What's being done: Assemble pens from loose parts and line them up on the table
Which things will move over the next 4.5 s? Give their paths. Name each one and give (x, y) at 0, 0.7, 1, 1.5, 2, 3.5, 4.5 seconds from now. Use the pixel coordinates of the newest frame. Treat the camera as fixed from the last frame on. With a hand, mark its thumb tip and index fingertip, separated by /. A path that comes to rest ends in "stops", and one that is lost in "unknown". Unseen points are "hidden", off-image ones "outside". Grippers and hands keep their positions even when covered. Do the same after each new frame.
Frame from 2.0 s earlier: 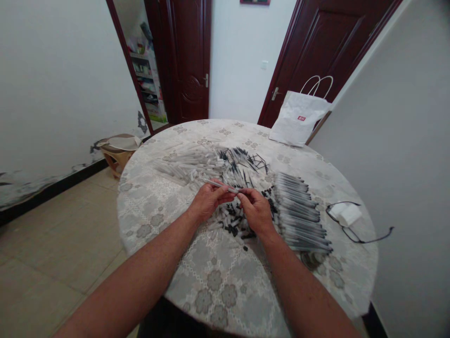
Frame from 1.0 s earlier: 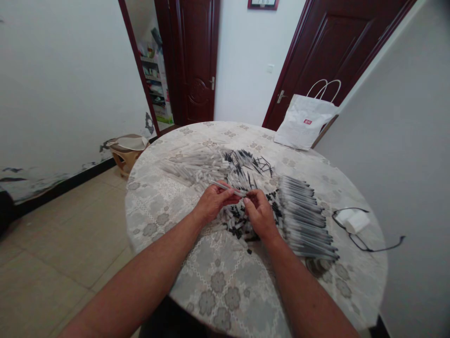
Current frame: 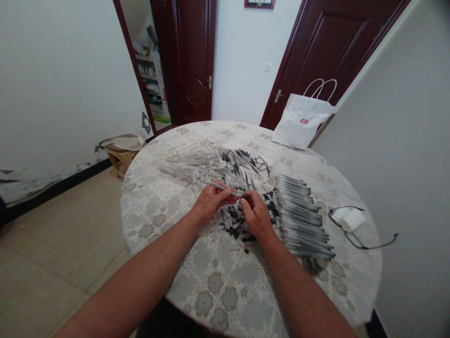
translucent pen with black tip: (226, 190) (228, 192) (228, 194) (231, 194) (229, 195) (221, 197) (223, 195)
clear pen cap: hidden hidden hidden hidden (197, 186) (205, 192) (212, 192)
left hand: (232, 191)/(228, 192) (233, 193)/(231, 195) (235, 197)/(232, 199) (192, 192)/(195, 185) (198, 186)/(200, 183) (203, 188)/(207, 186) (208, 188)/(211, 186)
right hand: (243, 200)/(242, 200) (245, 198)/(241, 209) (239, 203)/(238, 202) (241, 202)/(239, 198) (242, 203)/(238, 198) (234, 209)/(228, 202) (231, 206)/(227, 203)

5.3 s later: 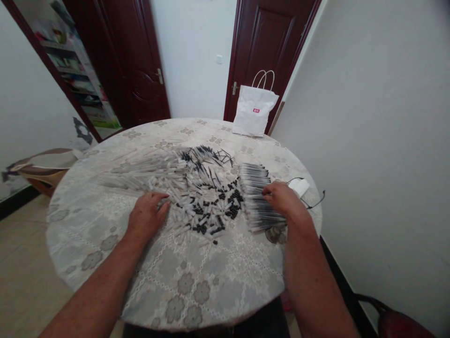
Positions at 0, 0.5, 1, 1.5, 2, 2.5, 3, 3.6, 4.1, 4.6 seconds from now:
left hand: (168, 203)/(168, 197) (162, 208)/(168, 198) (172, 209)/(174, 203) (168, 202)/(171, 200) (171, 201)/(172, 198) (165, 199)/(167, 196) (164, 198)/(165, 196) (170, 202)/(173, 196) (168, 205)/(177, 197) (174, 199)/(183, 194)
right hand: (268, 197)/(263, 196) (266, 200)/(261, 200) (212, 201)/(209, 201) (222, 189)/(220, 186) (219, 190)/(222, 190) (197, 200)/(197, 200) (196, 198)/(194, 199) (197, 199)/(192, 200) (205, 192)/(200, 190) (207, 192)/(201, 189)

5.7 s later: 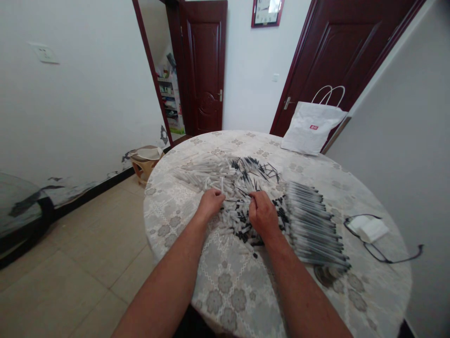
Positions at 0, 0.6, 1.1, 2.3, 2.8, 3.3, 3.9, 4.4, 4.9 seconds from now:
translucent pen barrel: (221, 192) (220, 189) (234, 196) (220, 186) (219, 187) (218, 187) (218, 187) (219, 187) (222, 190)
left hand: (224, 197)/(221, 198) (224, 187)/(221, 185) (239, 199)/(238, 197) (219, 184)/(219, 185) (219, 184)/(218, 185) (219, 184)/(217, 185) (219, 185)/(218, 186) (220, 185)/(218, 187) (226, 186)/(224, 188)
right hand: (255, 200)/(248, 196) (252, 203)/(245, 199) (252, 198)/(247, 193) (261, 201)/(256, 197) (245, 203)/(241, 200) (248, 205)/(247, 205) (251, 212)/(248, 210) (259, 208)/(259, 205) (251, 206)/(251, 206)

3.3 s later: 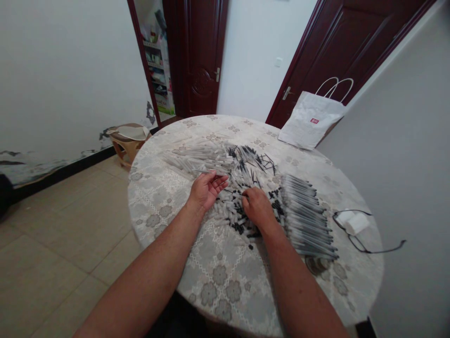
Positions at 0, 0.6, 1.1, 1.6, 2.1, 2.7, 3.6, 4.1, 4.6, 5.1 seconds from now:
translucent pen barrel: (215, 177) (216, 176) (217, 177) (220, 180) (231, 182) (232, 182) (230, 185) (233, 186) stops
left hand: (216, 173)/(214, 174) (217, 174)/(215, 175) (218, 174)/(216, 176) (225, 176)/(222, 177) (235, 183)/(233, 182) (238, 186)/(235, 184) (238, 184)/(234, 188) stops
right hand: (245, 197)/(244, 196) (248, 204)/(244, 201) (256, 200)/(256, 197) (248, 198)/(248, 198) (246, 191)/(245, 187) (246, 191)/(244, 188) (247, 193)/(246, 190) (250, 190)/(246, 200) (250, 192)/(247, 200) (250, 193)/(246, 203)

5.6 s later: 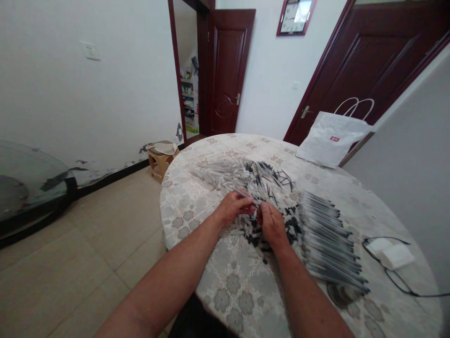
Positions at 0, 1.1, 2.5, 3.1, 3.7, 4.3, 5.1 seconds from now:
translucent pen barrel: (248, 199) (250, 197) (263, 196) (254, 195) (250, 196) (244, 196) (264, 204)
clear pen cap: hidden hidden hidden (229, 187) (232, 187) (232, 188) (253, 201)
left hand: (254, 200)/(250, 200) (255, 198)/(251, 199) (222, 202)/(222, 200) (230, 185)/(228, 184) (233, 188)/(231, 186) (231, 185)/(230, 185) (251, 203)/(249, 204)
right hand: (265, 204)/(261, 217) (264, 203)/(261, 214) (277, 201)/(276, 198) (273, 203)/(268, 199) (266, 203)/(263, 200) (255, 206)/(252, 201) (277, 217)/(274, 216)

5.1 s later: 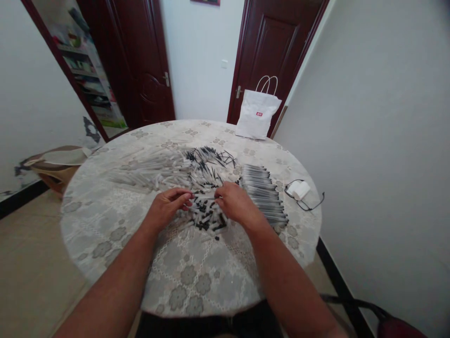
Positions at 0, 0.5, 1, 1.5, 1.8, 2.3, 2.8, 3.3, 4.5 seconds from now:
translucent pen barrel: (206, 192) (259, 197) hidden hidden hidden hidden hidden hidden hidden
left hand: (191, 196)/(191, 196) (177, 200)/(178, 198) (165, 200)/(169, 195) (169, 202)/(173, 196) (165, 201)/(171, 196) (173, 203)/(180, 200) (184, 198)/(186, 195) (170, 188)/(171, 192) (159, 184)/(160, 187)
right hand: (219, 199)/(217, 199) (271, 201)/(265, 202) (257, 198)/(252, 198) (192, 200)/(189, 199) (173, 200)/(180, 196) (187, 203)/(192, 198) (196, 201)/(199, 200) (223, 183)/(225, 183) (206, 197)/(207, 199)

